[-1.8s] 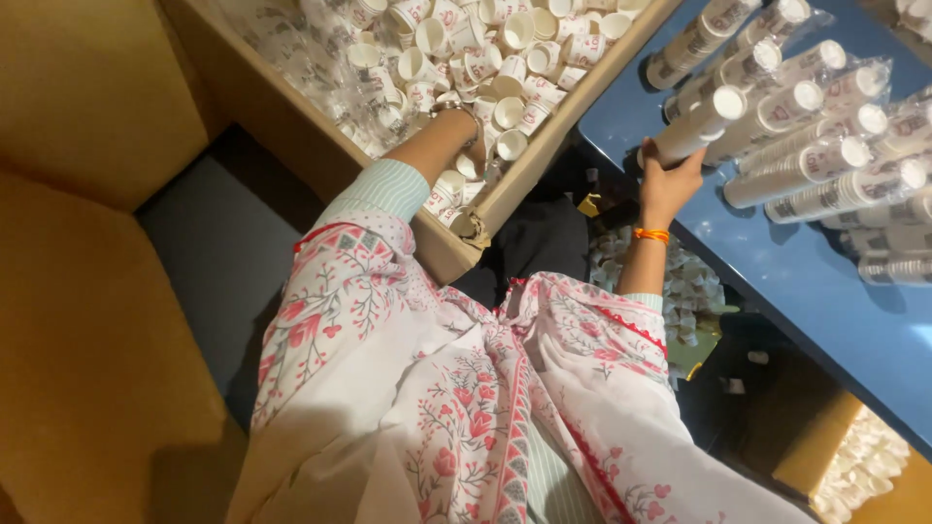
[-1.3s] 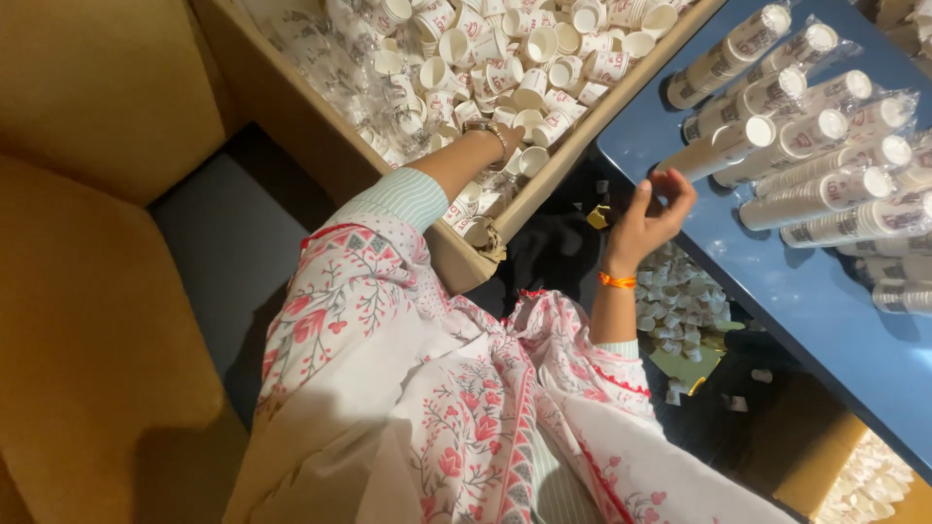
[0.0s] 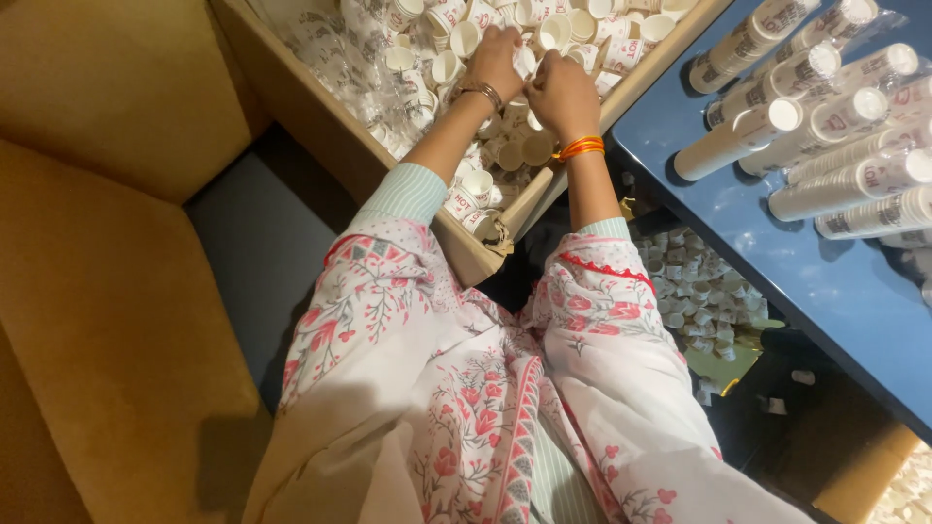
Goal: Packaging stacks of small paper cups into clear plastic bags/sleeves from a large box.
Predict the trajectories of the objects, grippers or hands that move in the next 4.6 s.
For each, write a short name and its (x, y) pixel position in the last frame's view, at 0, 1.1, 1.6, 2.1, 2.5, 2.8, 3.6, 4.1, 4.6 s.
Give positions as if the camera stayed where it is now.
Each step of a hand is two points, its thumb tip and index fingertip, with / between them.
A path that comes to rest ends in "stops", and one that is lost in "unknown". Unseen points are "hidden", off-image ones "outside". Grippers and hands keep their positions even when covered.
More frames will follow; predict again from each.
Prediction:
small bunch of nested paper cups: (526, 61) (538, 56) (518, 57) (525, 61) (535, 55) (551, 47) (554, 58) (557, 73) (556, 86)
few nested paper cups: hidden hidden hidden hidden hidden hidden hidden (632, 71) (678, 82)
left hand: (513, 79)/(516, 50) (506, 92)/(512, 86) (517, 70)/(513, 63) (482, 130)/(482, 91) (496, 108)/(492, 90) (539, 81)/(544, 29) (555, 80)/(553, 40) (560, 95)/(557, 49) (557, 110)/(553, 68)
right hand: (521, 85)/(545, 70) (528, 65)/(548, 35) (532, 98)/(516, 36) (523, 71)/(541, 41) (529, 57)/(552, 38) (562, 29)/(575, 47) (562, 53)/(560, 60) (621, 72)/(661, 51) (838, 128)/(890, 127)

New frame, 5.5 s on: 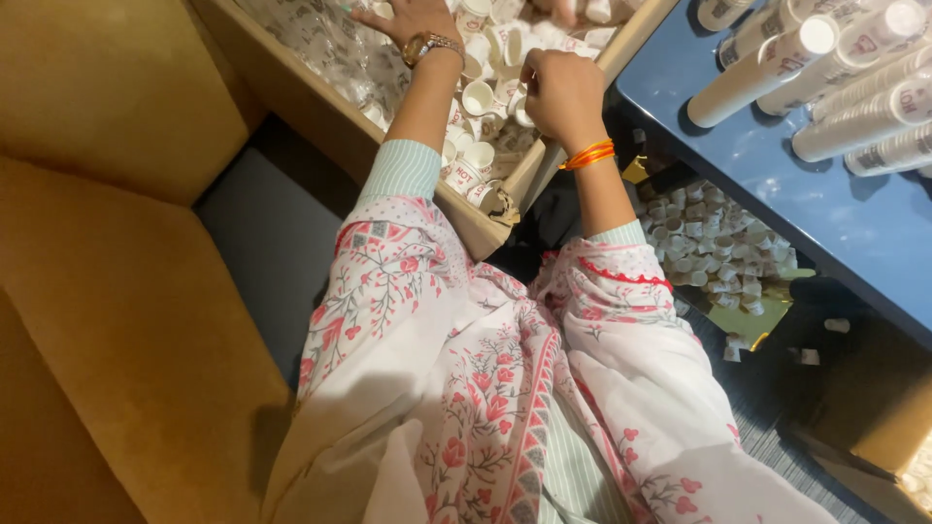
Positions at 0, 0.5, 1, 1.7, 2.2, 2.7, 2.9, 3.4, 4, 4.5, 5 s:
clear plastic sleeve: hidden hidden (505, 141) (540, 191) (535, 212) (565, 210) (548, 215) (604, 265) (647, 258) (718, 200) (691, 111)
right hand: (534, 83)/(530, 80) (520, 70)/(521, 57) (520, 187)/(525, 157) (637, 201)/(641, 188) (589, 219)/(596, 218) (657, 221)/(649, 221) (720, 209)/(705, 209) (623, 220)/(636, 196) (665, 200)/(669, 193) (825, 135)/(807, 137) (783, 101)/(805, 71)

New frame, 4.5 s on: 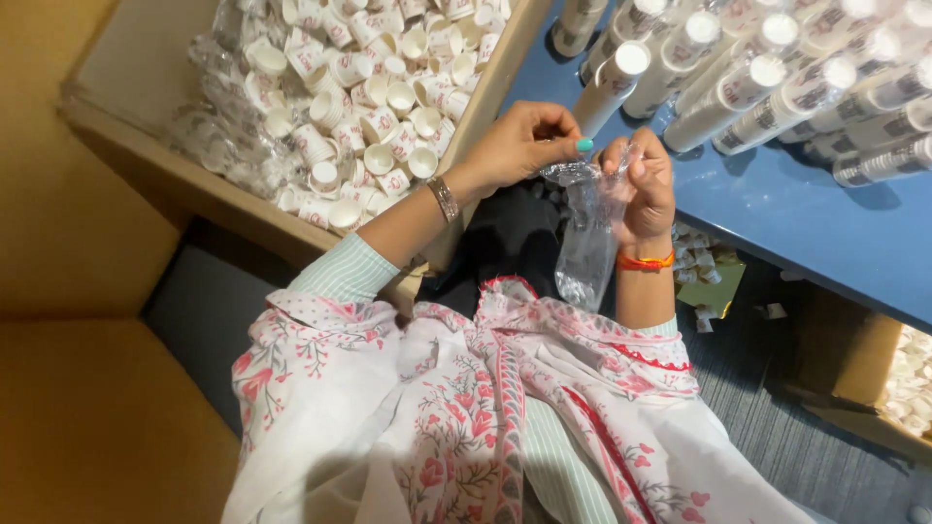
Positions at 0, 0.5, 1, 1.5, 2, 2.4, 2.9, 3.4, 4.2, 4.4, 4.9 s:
tall stack of paper cups: (609, 90) (609, 90) (609, 90) (609, 90) (609, 90) (609, 90) (611, 88) (605, 88) (669, 102) (676, 122) (605, 184)
clear plastic sleeve: (587, 233) (544, 140) (605, 174) (596, 46) outside (642, 16) (626, 47) (619, 62) (676, 84) (681, 102) (608, 159)
few nested paper cups: (628, 63) (628, 63) (628, 63) (628, 63) (628, 63) (628, 63) (633, 49) (626, 52) (717, 98) (729, 126) (599, 225)
left hand: (581, 144)/(572, 145) (572, 110)/(574, 103) (587, 131)/(596, 128) (602, 39)/(610, 24) (601, 44)/(611, 38) (604, 47)/(602, 42) (581, 77)/(586, 64) (581, 72)/(583, 80) (611, 77)/(605, 77) (613, 82)/(613, 78) (617, 108)/(610, 97)
right hand: (645, 163)/(636, 165) (616, 134)/(623, 107) (637, 98)/(624, 98) (664, 23)/(649, 29) (652, 45)/(642, 51) (644, 58)/(634, 69) (621, 89)/(627, 82) (615, 107)/(620, 96) (621, 106)/(625, 101) (619, 101)/(635, 90) (626, 99)/(633, 98)

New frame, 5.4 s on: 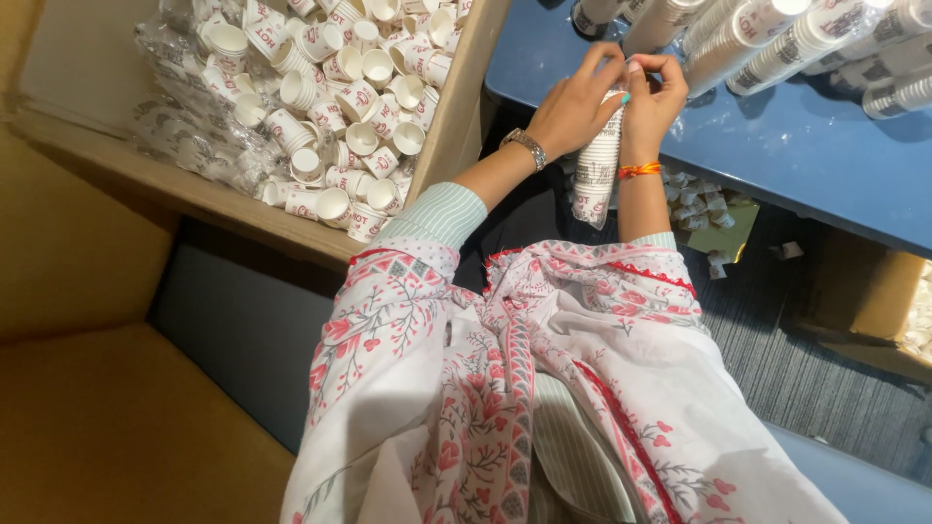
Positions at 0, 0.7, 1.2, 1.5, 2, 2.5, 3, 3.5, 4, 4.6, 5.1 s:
tall stack of paper cups: (597, 157) (587, 152) (593, 148) (595, 152) (763, 44) (714, 38) stops
clear plastic sleeve: (597, 157) (587, 152) (593, 148) (595, 152) (772, 41) (725, 31) stops
few nested paper cups: (590, 207) (568, 201) (583, 199) (585, 197) (807, 10) (751, 0) stops
short stack of paper cups: hidden hidden hidden hidden hidden hidden hidden hidden hidden (334, 104) (334, 69)
left hand: (620, 93)/(618, 67) (617, 90)/(608, 86) (609, 78)/(602, 79) (611, 82)/(607, 84) (616, 95)/(611, 86) outside (344, 87)/(334, 63) (349, 84)/(340, 73) (329, 59)/(322, 38) (312, 44)/(333, 24) (394, 133)/(404, 112)
right hand: (633, 61)/(635, 63) (628, 71)/(642, 51) (623, 96)/(627, 66) (597, 131)/(613, 97) (700, 64)/(748, 60) (686, 113)/(700, 120) (349, 53)/(358, 47) (347, 106)/(330, 72) (341, 102)/(321, 46) (324, 132)/(314, 70) (315, 82)/(324, 48)

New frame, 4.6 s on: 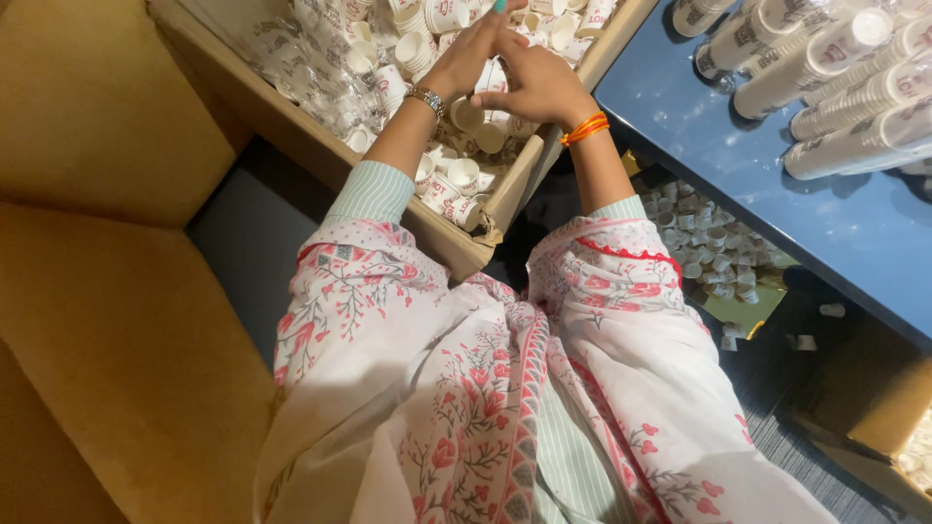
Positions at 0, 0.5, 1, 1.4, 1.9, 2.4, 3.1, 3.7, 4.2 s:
short stack of paper cups: (492, 76) (515, 45) (490, 39) (489, 64) (487, 92) (485, 91) (504, 85) (525, 47) (543, 11)
left hand: (495, 12)/outside (509, 122)/(526, 105) (466, 37)/(455, 24) (522, 129)/(532, 103) outside outside outside (520, 25)/outside (522, 9)/outside
right hand: (472, 97)/(487, 36) (493, 48)/(515, 20) (491, 69)/outside (490, 97)/(482, 59) (491, 106)/(487, 51) (492, 106)/(486, 49) (501, 103)/(504, 62) (524, 92)/(532, 19) (513, 65)/outside

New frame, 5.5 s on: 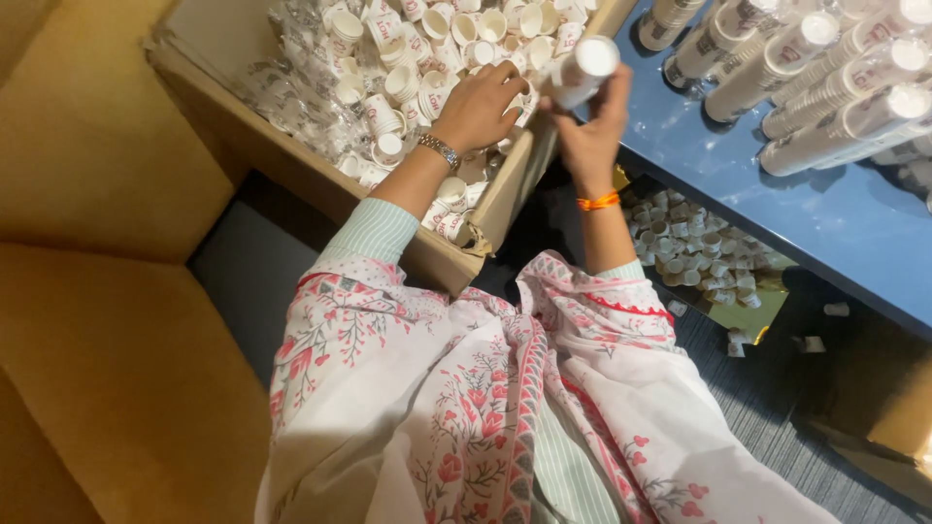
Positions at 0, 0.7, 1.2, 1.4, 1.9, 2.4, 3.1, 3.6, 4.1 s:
short stack of paper cups: (578, 74) (661, 98) stops
short stack of paper cups: hidden hidden (467, 41) (465, 45) (442, 42) (442, 52) (464, 35) (614, 47) (744, 64)
left hand: (501, 118)/(514, 89) (475, 109)/(477, 95) (435, 21)/(438, 23) (391, 73)/(389, 64) (423, 27)/(421, 18) (393, 70)/(390, 59) (434, 24)/(433, 16) (467, 32)/(481, 26) (463, 97)/(463, 80)
right hand: (545, 98)/(598, 59) (599, 116)/(628, 92) (460, 51)/(471, 18) (448, 61)/(454, 18) (441, 85)/(462, 16) (432, 71)/(444, 14) (450, 51)/(484, 12) (577, 69)/(626, 32) (699, 77)/(755, 59)

